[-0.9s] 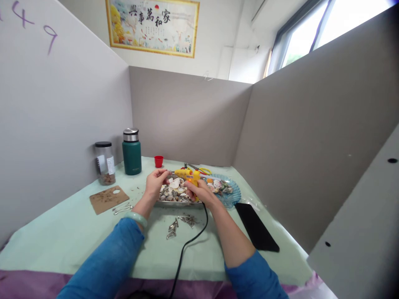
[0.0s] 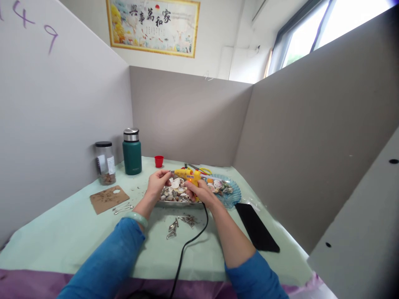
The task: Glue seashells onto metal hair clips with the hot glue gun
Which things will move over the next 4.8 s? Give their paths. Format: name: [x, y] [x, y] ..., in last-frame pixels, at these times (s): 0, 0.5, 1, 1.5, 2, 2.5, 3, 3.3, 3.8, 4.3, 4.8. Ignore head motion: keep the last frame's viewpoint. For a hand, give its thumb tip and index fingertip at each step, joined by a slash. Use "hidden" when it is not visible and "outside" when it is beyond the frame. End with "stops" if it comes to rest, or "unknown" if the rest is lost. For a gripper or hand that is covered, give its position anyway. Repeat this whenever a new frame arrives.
yellow hot glue gun: [191, 176] [192, 175] [184, 188] [177, 197] stops
right hand: [185, 182]/[187, 192] [186, 182]/[187, 192] [179, 195]/[184, 192] [185, 193]/[184, 193] [183, 190]/[183, 187] [179, 176]/[178, 173] [177, 177]/[177, 174] [179, 178]/[177, 174] [180, 178]/[177, 173] [180, 174]/[180, 173] [181, 174]/[181, 175]

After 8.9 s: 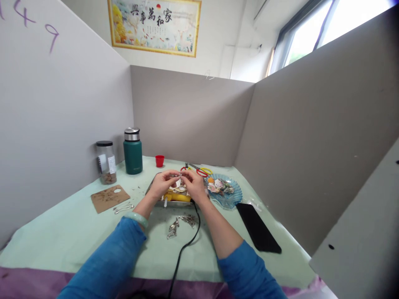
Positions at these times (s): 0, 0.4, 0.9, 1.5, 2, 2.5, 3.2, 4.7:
metal hair clip: [180, 175] [179, 175] [180, 176] [181, 181] [181, 177] [199, 172] [212, 182] [211, 186]
small white seashell: [180, 174] [180, 175] [180, 175] [181, 180] [182, 177] [198, 170] [211, 180] [210, 185]
right hand: [182, 177]/[179, 174] [183, 175]/[181, 173] [184, 173]/[182, 178] [184, 179]/[186, 184] [185, 180]/[185, 181] [201, 172]/[200, 173] [214, 186]/[213, 185] [212, 187]/[212, 186]

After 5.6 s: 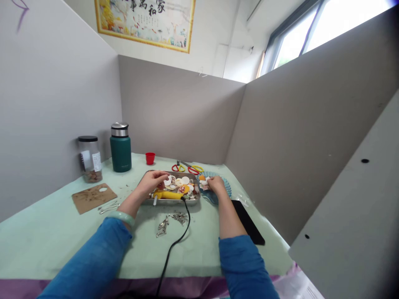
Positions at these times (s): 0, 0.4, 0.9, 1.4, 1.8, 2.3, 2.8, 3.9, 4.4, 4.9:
yellow hot glue gun: [168, 195] [168, 195] [165, 194] [178, 172] [192, 167] [195, 168] [193, 168] stops
left hand: [170, 176]/[169, 176] [169, 174]/[168, 175] [160, 167]/[159, 170] [158, 167]/[158, 170] [167, 177]/[167, 179] [178, 196]/[180, 196] [173, 179]/[171, 176] [167, 180]/[169, 177] [172, 182]/[171, 183] [172, 184]/[174, 184]
right hand: [208, 182]/[207, 184] [209, 176]/[206, 178] [169, 197]/[172, 193] [180, 175]/[181, 180] [188, 169]/[188, 173] [190, 168]/[191, 173] [187, 171]/[189, 175] stops

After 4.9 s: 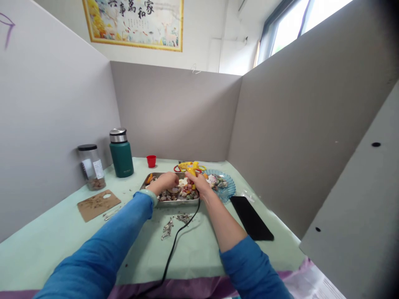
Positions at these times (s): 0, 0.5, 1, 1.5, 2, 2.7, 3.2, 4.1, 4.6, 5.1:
left hand: [174, 185]/[177, 185] [174, 184]/[176, 182] [176, 187]/[178, 186] [169, 180]/[170, 179] [164, 191]/[166, 189] [170, 185]/[170, 185] [175, 186]/[177, 183] [173, 188]/[176, 187] [169, 190]/[171, 189] unknown

